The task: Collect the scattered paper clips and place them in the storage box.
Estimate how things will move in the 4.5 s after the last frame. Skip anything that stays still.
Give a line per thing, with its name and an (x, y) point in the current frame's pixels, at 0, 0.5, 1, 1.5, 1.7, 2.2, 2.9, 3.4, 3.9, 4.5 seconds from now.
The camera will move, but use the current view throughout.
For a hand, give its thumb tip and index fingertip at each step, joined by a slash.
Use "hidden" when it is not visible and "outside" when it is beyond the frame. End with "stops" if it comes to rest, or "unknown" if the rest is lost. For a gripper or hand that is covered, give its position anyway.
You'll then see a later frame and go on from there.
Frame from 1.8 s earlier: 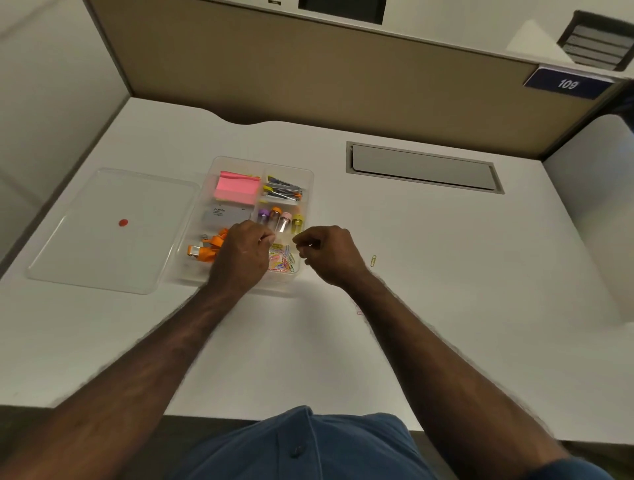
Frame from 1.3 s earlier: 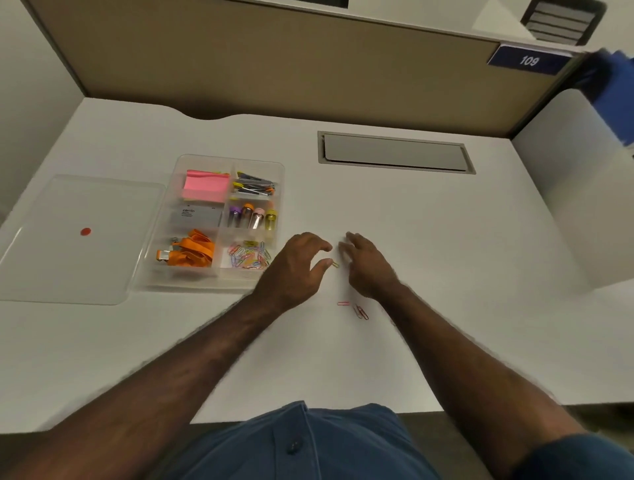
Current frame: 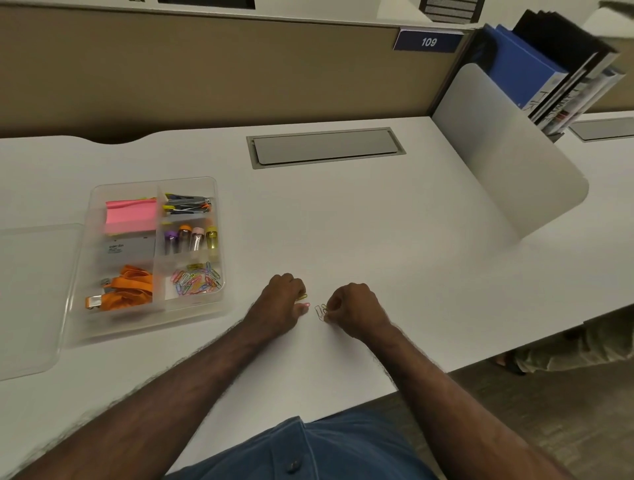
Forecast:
pink paper clip: (305, 305) (306, 306) (293, 296) (250, 257) (186, 256) hidden hidden hidden hidden hidden
dark red paper clip: (324, 311) (320, 313) (308, 297) (256, 260) (187, 263) hidden hidden hidden hidden hidden
pale paper clip: (318, 312) (318, 312) (318, 312) (318, 312) (318, 312) (318, 312) (318, 312) (316, 312) (323, 313) (309, 291)
left hand: (306, 308)/(299, 300) (305, 305)/(302, 305) (289, 297)/(288, 299) (246, 259)/(250, 255) (183, 261)/(186, 256) (184, 255)/(185, 251) (293, 299)/(293, 292) (314, 311)/(315, 306) (311, 312)/(309, 311) (285, 292)/(286, 288)
right hand: (330, 320)/(335, 319) (335, 314)/(334, 320) (319, 302)/(311, 301) (261, 262)/(259, 259) (200, 263)/(199, 262) (211, 256)/(208, 248) (309, 306)/(313, 304) (325, 310)/(328, 318) (325, 310)/(321, 309) (300, 292)/(301, 296)

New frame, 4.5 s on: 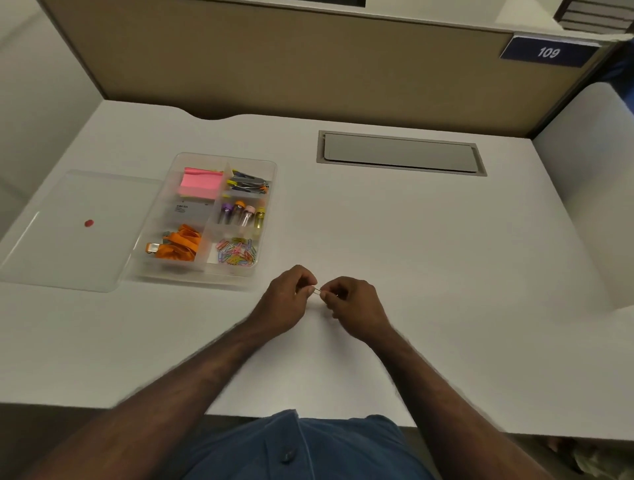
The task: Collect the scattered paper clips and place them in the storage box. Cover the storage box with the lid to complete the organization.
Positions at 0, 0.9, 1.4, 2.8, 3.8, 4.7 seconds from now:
clear plastic lid with red dot: (85, 228) (85, 228) (85, 228) (73, 234) (213, 203) (209, 206)
left hand: (308, 286)/(310, 283) (181, 238)/(181, 226) (56, 227)/(56, 220) outside (146, 209)/(146, 211) (138, 232)/(141, 235)
right hand: (323, 292)/(323, 295) (235, 232)/(233, 228) (104, 244)/(108, 238) (47, 241)/(86, 234) (256, 230)/(267, 222) (251, 238)/(265, 237)

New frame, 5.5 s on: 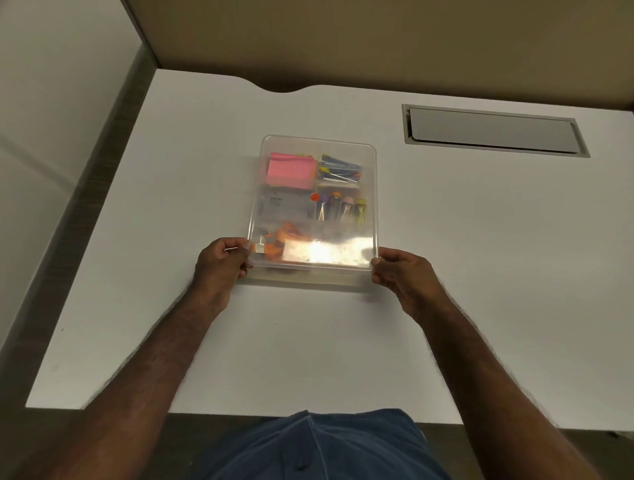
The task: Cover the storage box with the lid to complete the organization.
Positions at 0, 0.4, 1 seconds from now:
left hand: (249, 245)/(248, 245) (235, 217)/(241, 223) (273, 128)/(271, 141)
right hand: (374, 265)/(373, 255) (389, 234)/(381, 235) (374, 153)/(374, 160)

